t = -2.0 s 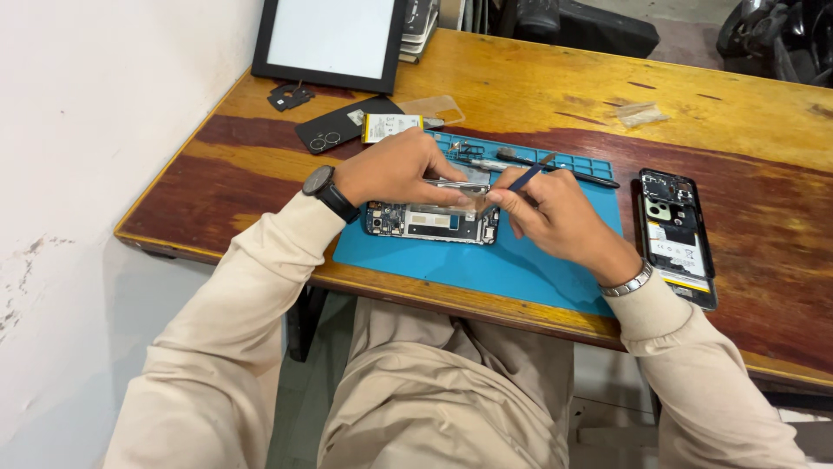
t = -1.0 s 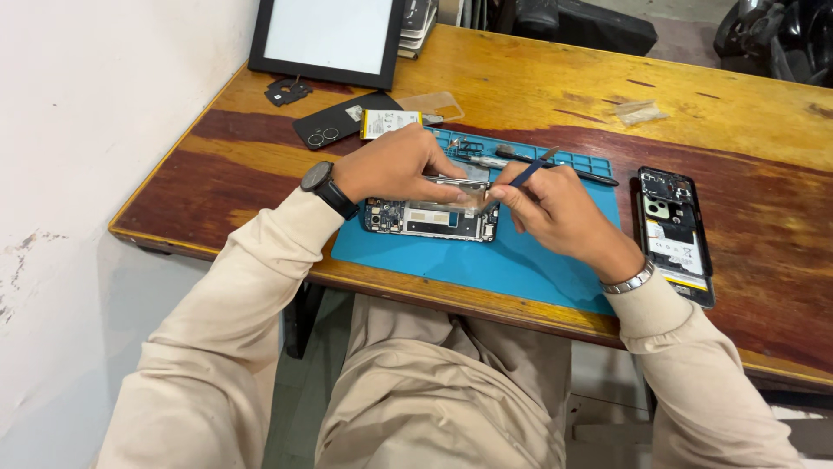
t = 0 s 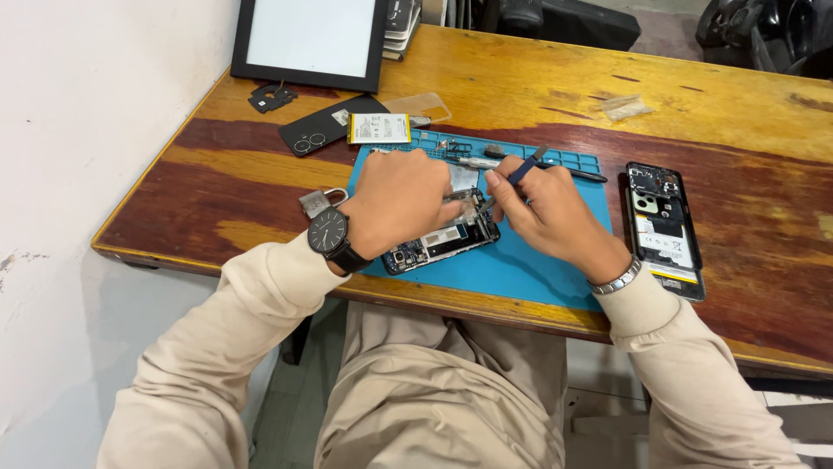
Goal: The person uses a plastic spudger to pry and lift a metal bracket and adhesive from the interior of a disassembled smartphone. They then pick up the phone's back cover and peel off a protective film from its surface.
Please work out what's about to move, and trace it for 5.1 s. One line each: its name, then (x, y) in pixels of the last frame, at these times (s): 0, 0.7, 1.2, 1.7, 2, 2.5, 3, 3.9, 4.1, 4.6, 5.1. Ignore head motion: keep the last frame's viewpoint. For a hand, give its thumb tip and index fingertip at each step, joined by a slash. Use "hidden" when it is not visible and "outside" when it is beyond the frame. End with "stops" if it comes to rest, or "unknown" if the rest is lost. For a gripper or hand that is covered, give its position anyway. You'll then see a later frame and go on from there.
blue-handled spudger: (518, 173) (495, 200) (503, 192) (516, 177) (551, 164) (547, 170) (520, 189) (505, 199) (531, 174) (585, 147) (544, 178)
opened smartphone chassis: (439, 233) (439, 237) (439, 226) (440, 215) (444, 214) (455, 232) (457, 234) (453, 232) (451, 220) (451, 209) (450, 208)
left hand: (460, 211)/(438, 200) (464, 208)/(432, 197) (467, 206)/(441, 190) (484, 203)/(473, 180) (479, 203)/(481, 180) (485, 209)/(449, 196) (473, 207)/(450, 193) (482, 204)/(461, 186) (486, 203)/(473, 182) (479, 194)/(475, 175) (479, 188)/(472, 176)
right hand: (488, 178)/(497, 193) (471, 205)/(488, 204) (480, 201)/(479, 194) (490, 186)/(497, 210) (528, 161)/(527, 193) (514, 175)/(518, 195) (492, 189)/(522, 211) (485, 204)/(501, 208) (508, 174)/(517, 204) (584, 133)/(550, 175) (514, 178)/(519, 188)

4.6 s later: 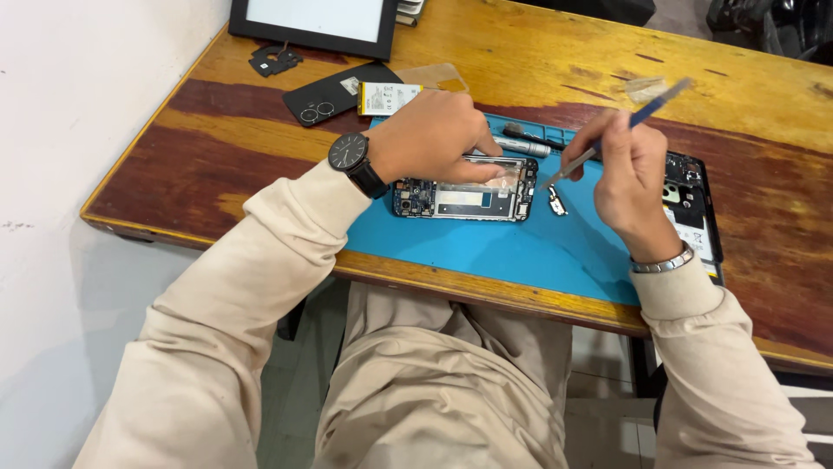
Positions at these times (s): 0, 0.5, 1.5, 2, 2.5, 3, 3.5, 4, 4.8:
blue-handled spudger: (617, 132) (568, 162) (569, 167) (572, 160) (567, 157) (572, 153) (569, 152) (570, 148) (562, 148)
left hand: (496, 176)/(492, 155) (496, 170)/(488, 156) (491, 198)/(488, 184) (494, 193)/(488, 176) (500, 187)/(490, 175) (498, 185)/(490, 171) (496, 181)/(490, 167) (498, 177)/(488, 162) (496, 169)/(489, 157)
right hand: (619, 116)/(574, 160) (537, 161)/(540, 171) (539, 166)/(541, 176) (541, 160)/(536, 174) (540, 159)/(532, 170) (547, 155)/(536, 169) (543, 153)/(532, 164) (542, 148)/(534, 161) (524, 170)/(533, 160)

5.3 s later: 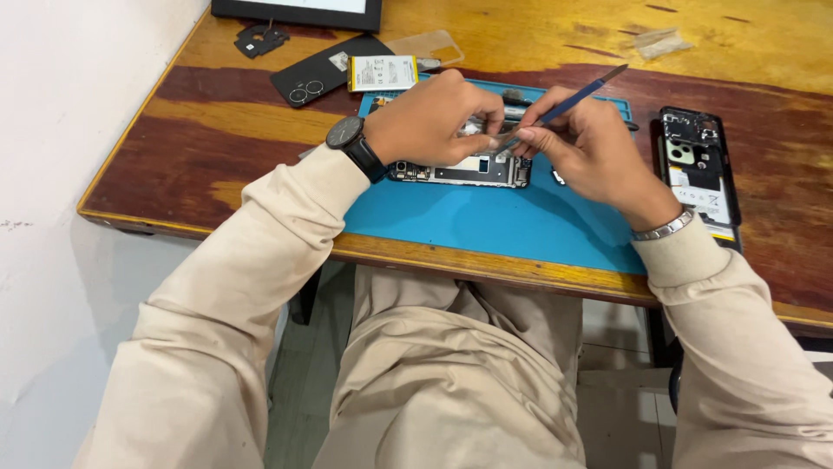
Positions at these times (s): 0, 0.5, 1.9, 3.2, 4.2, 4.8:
blue-handled spudger: (561, 109) (553, 110) (549, 117) (548, 125) stops
right hand: (523, 134)/(526, 127) (521, 134)/(523, 133) (519, 140)/(518, 138) (520, 140)/(517, 140) stops

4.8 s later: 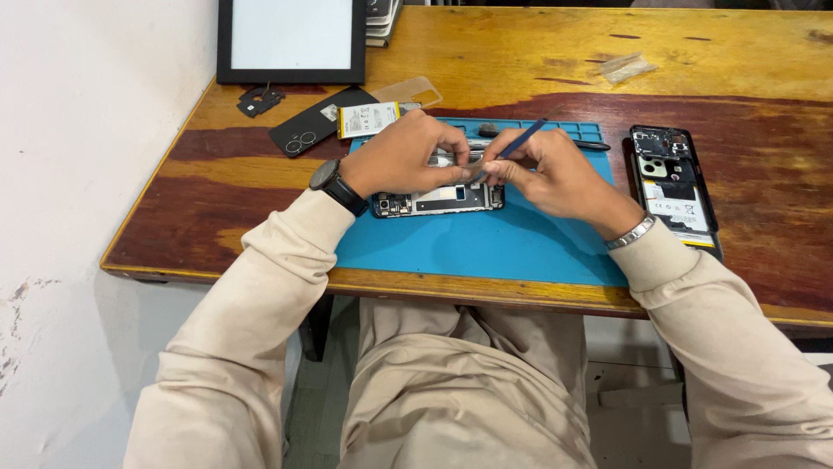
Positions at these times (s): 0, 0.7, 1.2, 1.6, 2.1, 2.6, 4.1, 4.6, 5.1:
right hand: (490, 165)/(487, 163) (500, 163)/(503, 158) (499, 160)/(500, 159) (499, 163)/(499, 158) (495, 161)/(500, 156) (492, 167)/(495, 159) (492, 164)/(496, 158) (495, 164)/(495, 160) (490, 167)/(495, 165)

